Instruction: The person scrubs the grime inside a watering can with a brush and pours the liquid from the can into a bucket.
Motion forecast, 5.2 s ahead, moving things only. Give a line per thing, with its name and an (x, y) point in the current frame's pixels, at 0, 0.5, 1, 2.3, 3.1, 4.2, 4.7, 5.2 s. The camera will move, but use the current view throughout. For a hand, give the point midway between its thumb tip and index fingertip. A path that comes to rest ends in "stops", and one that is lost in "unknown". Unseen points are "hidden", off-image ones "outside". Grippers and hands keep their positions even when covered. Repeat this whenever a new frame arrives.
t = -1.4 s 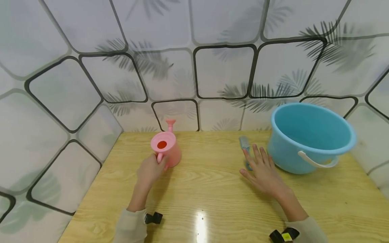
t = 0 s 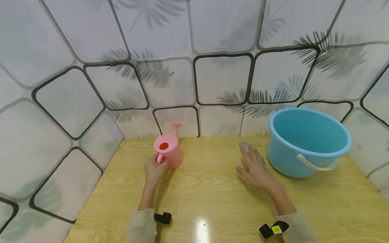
pink watering can: (168, 149) (173, 149) (176, 146) (205, 152) (213, 155) (210, 146) (212, 149) (209, 140)
blue scrub brush: (244, 148) (244, 148) (244, 154) (244, 154) (243, 155) (226, 150) (221, 164) (220, 151)
left hand: (167, 160) (170, 160) (174, 157) (200, 166) (207, 166) (204, 154) (206, 157) (203, 150)
right hand: (239, 157) (241, 161) (245, 161) (252, 167) (255, 165) (249, 153) (244, 154) (244, 138)

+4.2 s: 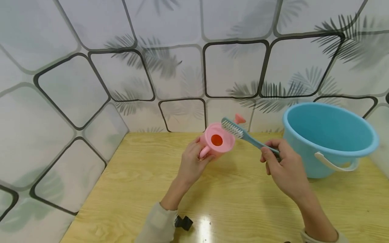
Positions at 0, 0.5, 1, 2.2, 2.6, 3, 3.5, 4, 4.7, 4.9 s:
pink watering can: (219, 140) (222, 142) (219, 132) (223, 138) (226, 139) (225, 142) stops
blue scrub brush: (248, 137) (244, 145) (245, 133) (242, 140) (240, 142) (232, 145) (231, 149) (233, 152) (231, 148) (230, 148)
left hand: (212, 149) (214, 151) (211, 144) (217, 153) (218, 155) (218, 158) (217, 158) (219, 160) stops
right hand: (262, 149) (256, 149) (257, 131) (251, 134) (247, 138) (236, 151) (231, 152) (235, 158) (237, 151) (238, 151)

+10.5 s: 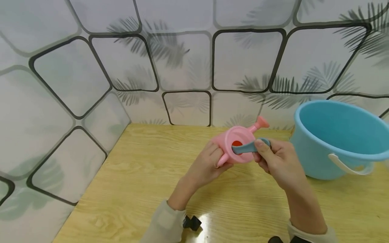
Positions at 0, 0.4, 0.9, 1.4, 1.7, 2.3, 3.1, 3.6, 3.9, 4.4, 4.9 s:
right hand: (253, 150) (249, 150) (249, 151) (251, 151) (249, 152) (249, 149) (250, 150) (248, 151) (255, 149) (246, 157) (254, 149)

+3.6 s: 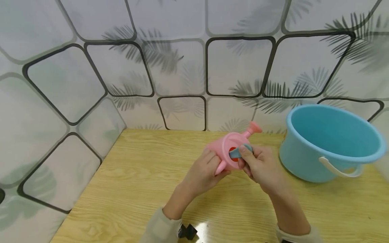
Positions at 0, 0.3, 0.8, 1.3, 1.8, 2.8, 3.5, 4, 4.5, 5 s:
left hand: (226, 168) (221, 166) (218, 165) (222, 167) (225, 168) (223, 169) (227, 168) stops
right hand: (241, 155) (247, 153) (238, 161) (247, 153) (247, 153) (251, 153) (244, 152) (242, 157) (248, 155) (249, 153)

